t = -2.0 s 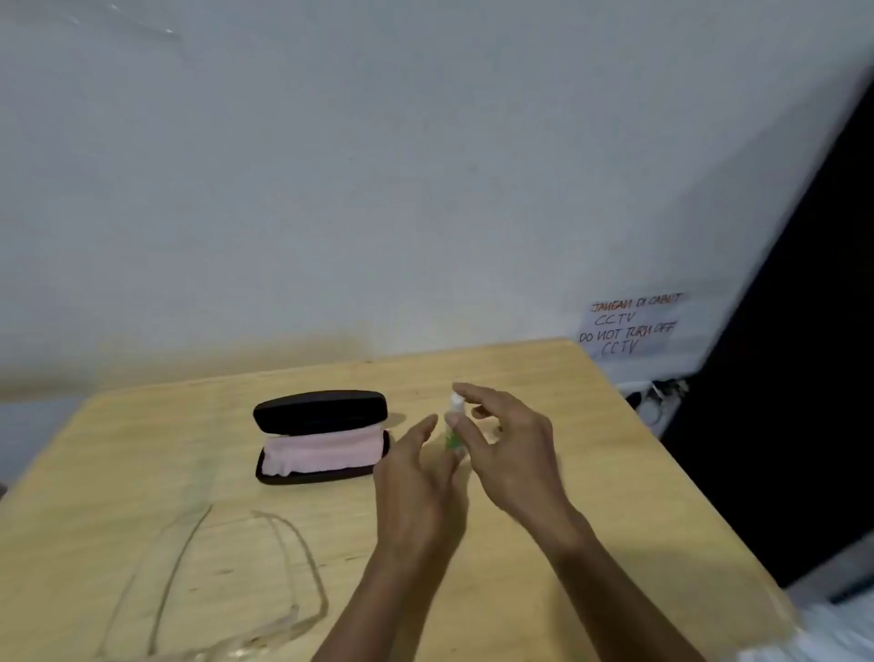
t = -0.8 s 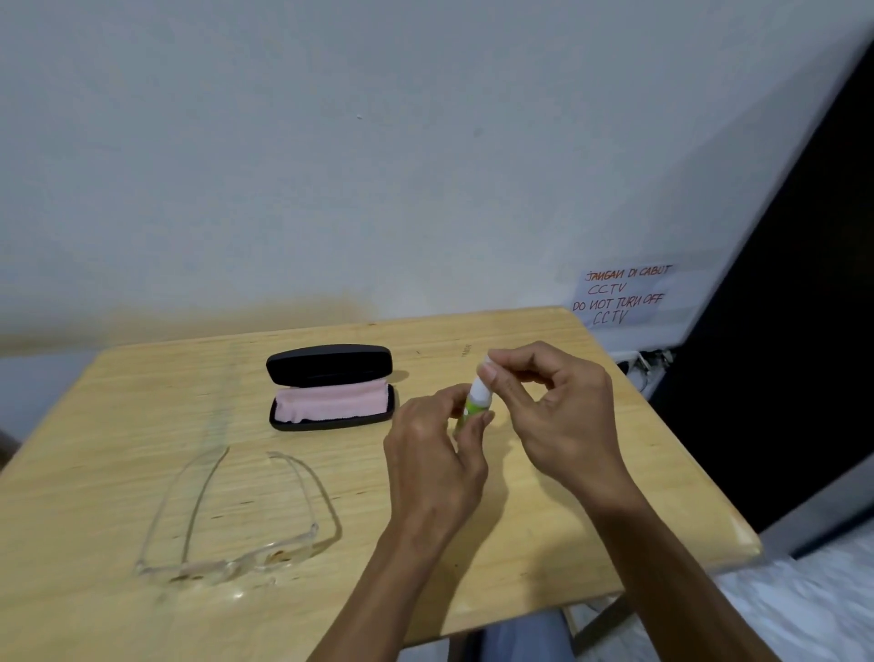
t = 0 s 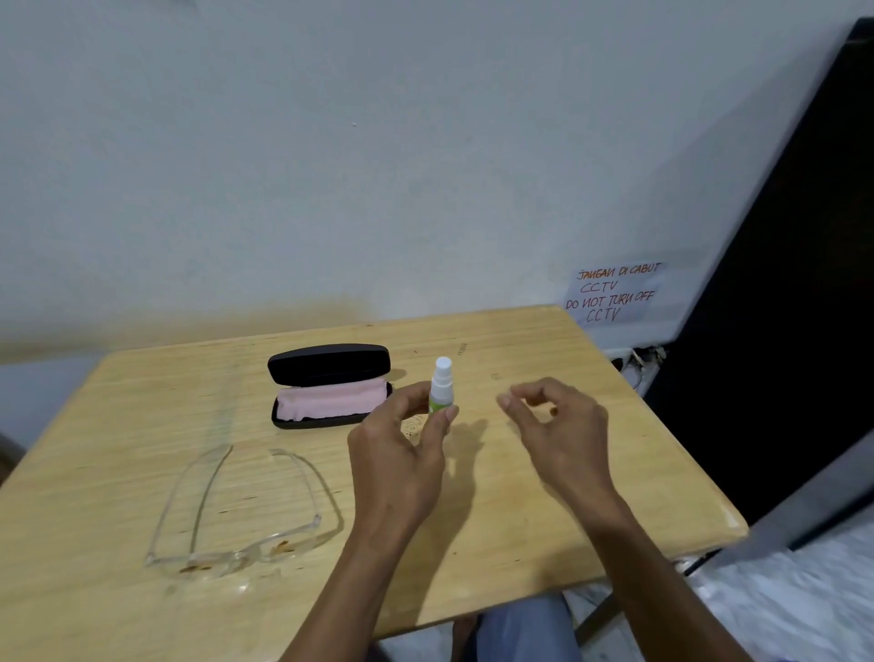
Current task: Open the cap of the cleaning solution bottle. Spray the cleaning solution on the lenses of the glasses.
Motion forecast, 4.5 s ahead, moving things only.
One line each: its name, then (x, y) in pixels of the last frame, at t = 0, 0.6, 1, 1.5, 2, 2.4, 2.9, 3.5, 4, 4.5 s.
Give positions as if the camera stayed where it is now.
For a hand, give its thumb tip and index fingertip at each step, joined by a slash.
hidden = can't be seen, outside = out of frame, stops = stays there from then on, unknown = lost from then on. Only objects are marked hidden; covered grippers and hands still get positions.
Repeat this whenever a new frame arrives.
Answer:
small spray bottle with green label: (441, 396) (437, 406) (428, 420) (412, 465) (429, 474) (385, 469) (350, 447) (331, 440) (337, 442) (295, 517)
clear-framed glasses: (236, 546) (236, 546) (236, 546) (245, 538) (254, 506) (230, 459) (253, 457) (267, 446) (266, 448) (234, 412)
left hand: (450, 408)/(443, 391) (451, 418)/(441, 397) (448, 445)/(432, 411) (255, 556)/(246, 533) (244, 518)/(238, 528) (214, 467)/(221, 480) (232, 459)/(236, 463) (238, 443)/(238, 460) (241, 443)/(239, 462) (210, 400)/(211, 417)
right hand: (503, 396)/(509, 398) (475, 405)/(482, 380) (431, 404)/(435, 374) (428, 414)/(413, 393) (421, 413)/(393, 399) (384, 405)/(356, 373) (323, 428)/(307, 369) (302, 406)/(288, 368) (303, 412)/(295, 369) (272, 489)/(246, 448)

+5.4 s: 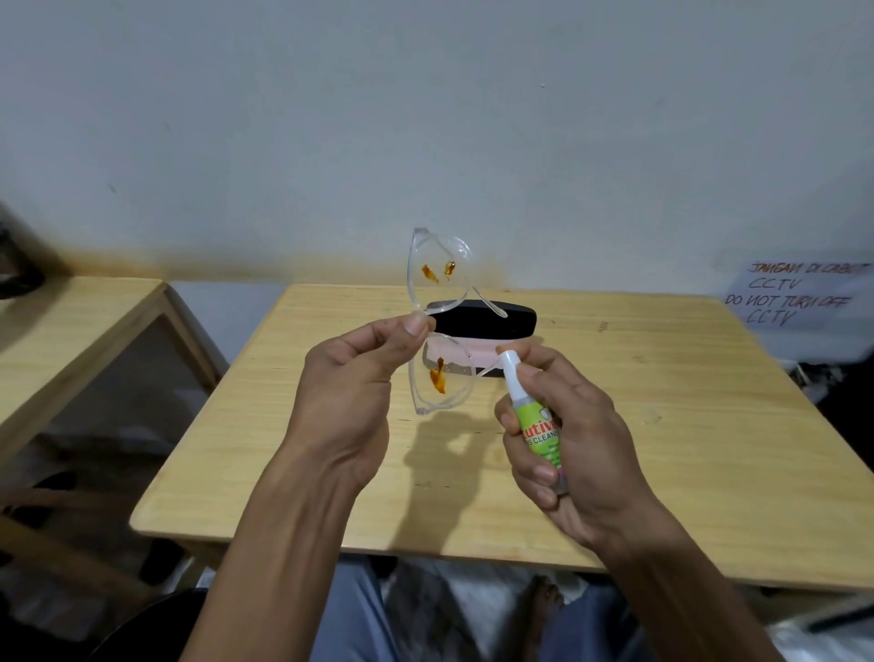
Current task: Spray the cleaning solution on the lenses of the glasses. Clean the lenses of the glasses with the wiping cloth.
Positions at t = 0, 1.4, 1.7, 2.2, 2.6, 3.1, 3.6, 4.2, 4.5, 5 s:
small spray bottle with green label: (535, 422) (574, 357) (605, 370) (609, 394) (604, 387) (602, 380) (601, 373) stops
clear-framed glasses: (440, 322) (450, 350) (380, 380) (373, 420) (377, 418) (379, 409) (379, 386) (366, 382) (395, 387) (422, 385)
pink wiping cloth: (477, 354) (477, 354) (477, 354) (477, 354) (477, 354) (477, 354) (477, 354) (467, 348) (515, 364) (528, 342)
left hand: (428, 318)/(433, 326) (437, 342)/(435, 352) (379, 368)/(377, 377) (364, 417)/(368, 422) (363, 422)/(369, 422) (366, 413)/(372, 413) (374, 389)/(376, 388) (362, 384)/(363, 385) (391, 381)/(390, 389) (414, 371)/(411, 379)
right hand: (520, 371)/(502, 357) (571, 310)/(560, 283) (611, 329)/(613, 301) (618, 362)/(634, 337) (605, 369)/(627, 338) (563, 352)/(572, 327) (513, 337)/(512, 334) (508, 331)/(504, 337) (535, 316)/(535, 327) (559, 317)/(559, 329)

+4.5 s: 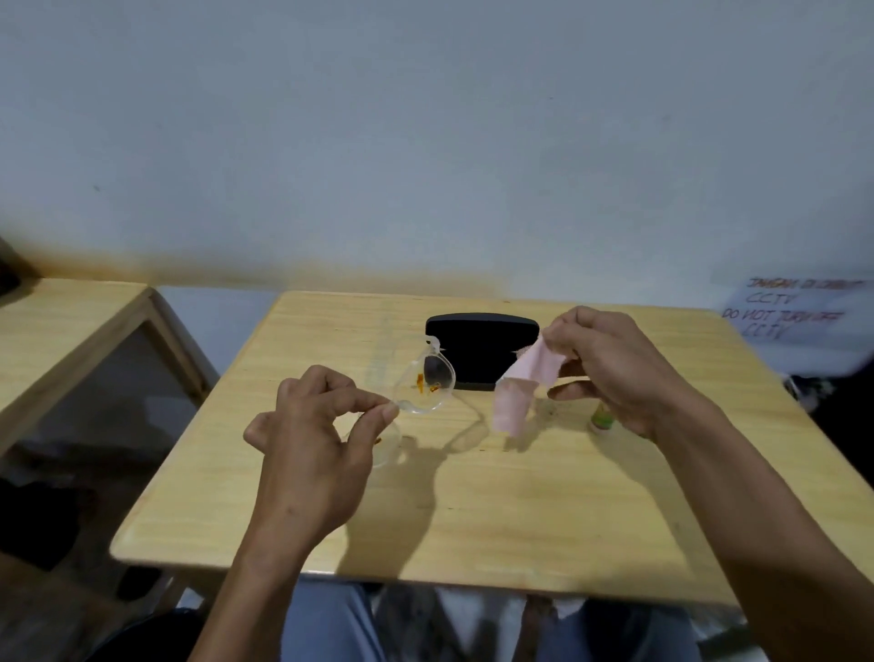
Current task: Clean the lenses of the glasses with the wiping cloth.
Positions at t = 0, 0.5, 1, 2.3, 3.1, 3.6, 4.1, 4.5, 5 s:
clear-framed glasses: (402, 410) (430, 409) (421, 409) (464, 416) (474, 418) (482, 421) (476, 418) (480, 425) (471, 415)
pink wiping cloth: (524, 384) (541, 363) (529, 396) (475, 375) (469, 367) (474, 369) (474, 361) (492, 369) (499, 365)
left hand: (397, 402)/(397, 412) (422, 393)/(419, 402) (415, 389)/(412, 390) (456, 394)/(455, 411) (465, 395)/(465, 415) (478, 396)/(469, 412) (476, 389)/(467, 418) (484, 397)/(480, 400) (470, 386)/(463, 412)
right hand: (545, 334)/(545, 345) (572, 337)/(574, 350) (544, 351)/(549, 390) (476, 364)/(498, 343) (476, 364)/(470, 358) (480, 370)/(483, 353) (467, 372)/(485, 361) (494, 361)/(506, 353) (501, 364)/(520, 354)

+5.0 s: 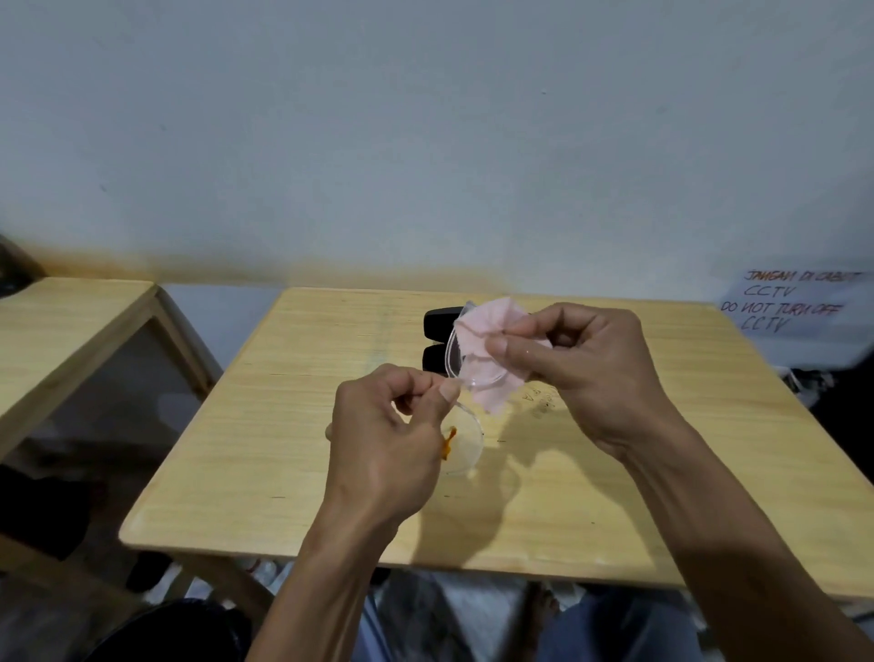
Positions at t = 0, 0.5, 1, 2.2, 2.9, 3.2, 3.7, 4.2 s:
clear-framed glasses: (463, 400) (463, 398) (472, 403) (476, 399) (444, 366) (437, 348) (465, 340) (455, 337)
pink wiping cloth: (490, 352) (491, 352) (489, 348) (489, 335) (521, 323) (482, 370) (494, 380) (483, 387)
left hand: (462, 372)/(456, 397) (459, 371)/(456, 401) (470, 376)/(464, 406) (475, 381)/(469, 399) (432, 360)/(437, 373) (429, 347)/(431, 352) (458, 341)/(461, 348) (449, 340)/(451, 347)
right hand: (492, 351)/(510, 341) (488, 363)/(503, 352) (483, 367)/(493, 354) (490, 343)/(510, 336) (550, 335)/(554, 338) (488, 422)/(511, 417) (495, 367)/(497, 346) (484, 386)/(482, 382)

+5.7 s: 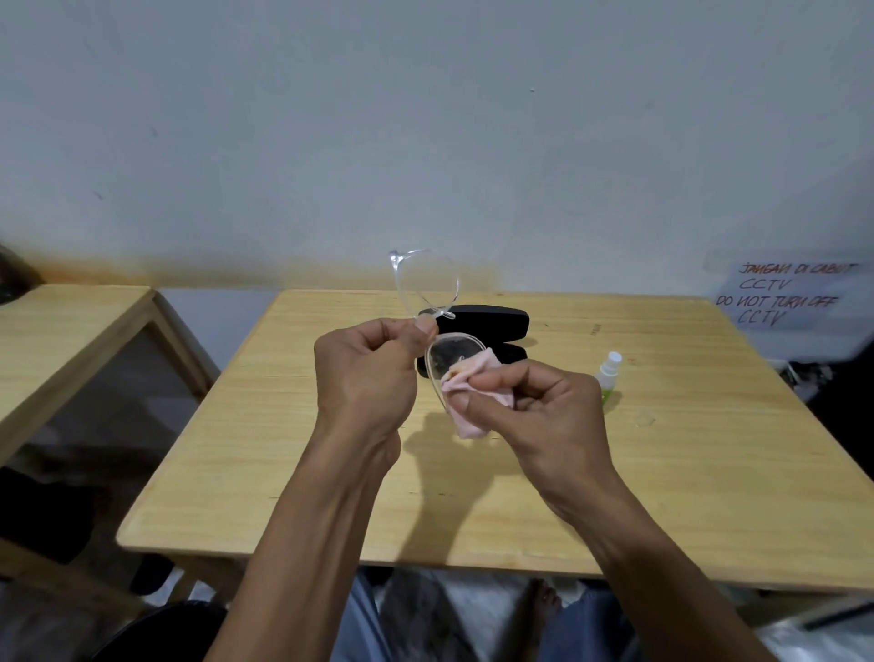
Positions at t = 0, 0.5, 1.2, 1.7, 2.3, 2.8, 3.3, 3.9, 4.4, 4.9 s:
clear-framed glasses: (441, 324) (455, 336) (466, 342) (473, 338) (477, 343) (469, 336) (464, 338) (470, 352) (479, 371) (489, 394)
pink wiping cloth: (472, 393) (469, 388) (475, 392) (477, 398) (479, 403) (486, 405) (496, 397) (499, 397) (525, 361) (536, 336)
left hand: (431, 321)/(431, 339) (447, 337)/(446, 357) (456, 338)/(457, 361) (459, 332)/(457, 355) (464, 338)/(462, 360) (454, 328)/(452, 348) (452, 332)/(449, 353) (460, 346)/(458, 367) (462, 360)/(458, 384) (476, 383)/(467, 408)
right hand: (458, 399)/(471, 383) (454, 373)/(474, 360) (458, 377)/(477, 367) (458, 387)/(472, 380) (459, 394)/(477, 385) (466, 407)/(481, 400) (484, 389)/(502, 380) (493, 384)/(514, 381) (524, 348)/(543, 342) (529, 316)/(550, 313)

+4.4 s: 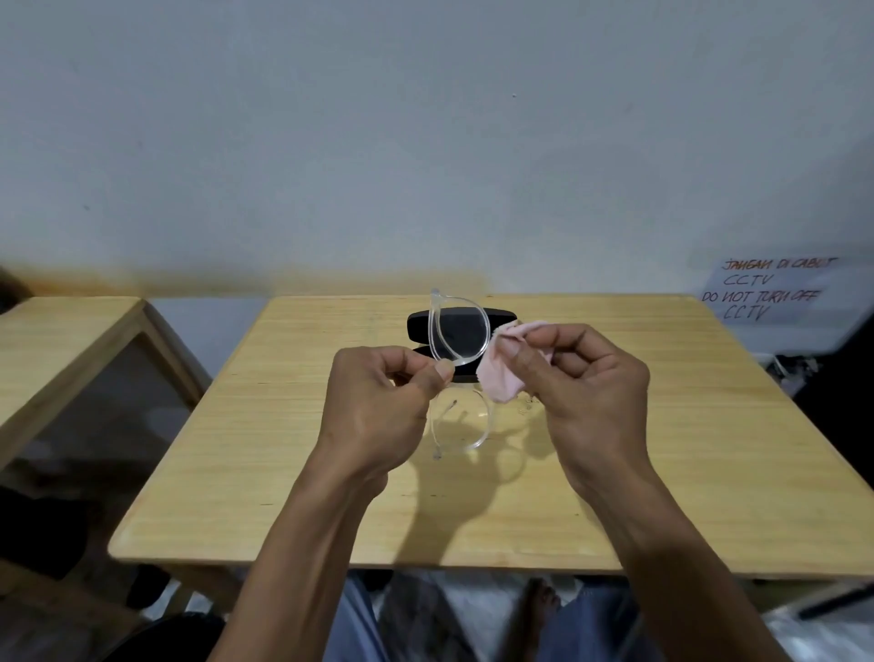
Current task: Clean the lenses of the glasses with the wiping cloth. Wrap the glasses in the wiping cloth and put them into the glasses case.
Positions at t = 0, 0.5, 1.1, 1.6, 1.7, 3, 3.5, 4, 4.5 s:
clear-framed glasses: (460, 373) (471, 395) (366, 409) (345, 441) (345, 441) (335, 424) stops
pink wiping cloth: (508, 362) (519, 336) (567, 371) (556, 404) (556, 407) (489, 444) (504, 466) (515, 453) (511, 487)
left hand: (448, 362)/(443, 386) (462, 385)/(453, 409) (357, 392)/(356, 407) (340, 431)/(341, 429) (343, 434)/(341, 425) (491, 389)/(478, 415) (472, 386)/(459, 438) (491, 401)/(468, 435) (496, 403)/(488, 411)
right hand: (507, 349)/(526, 343) (512, 317)/(532, 314) (564, 354)/(581, 347) (554, 388)/(570, 379) (553, 390)/(568, 383) (503, 427)/(499, 436) (502, 434)/(501, 430) (539, 389)/(526, 402) (504, 420)/(498, 437)

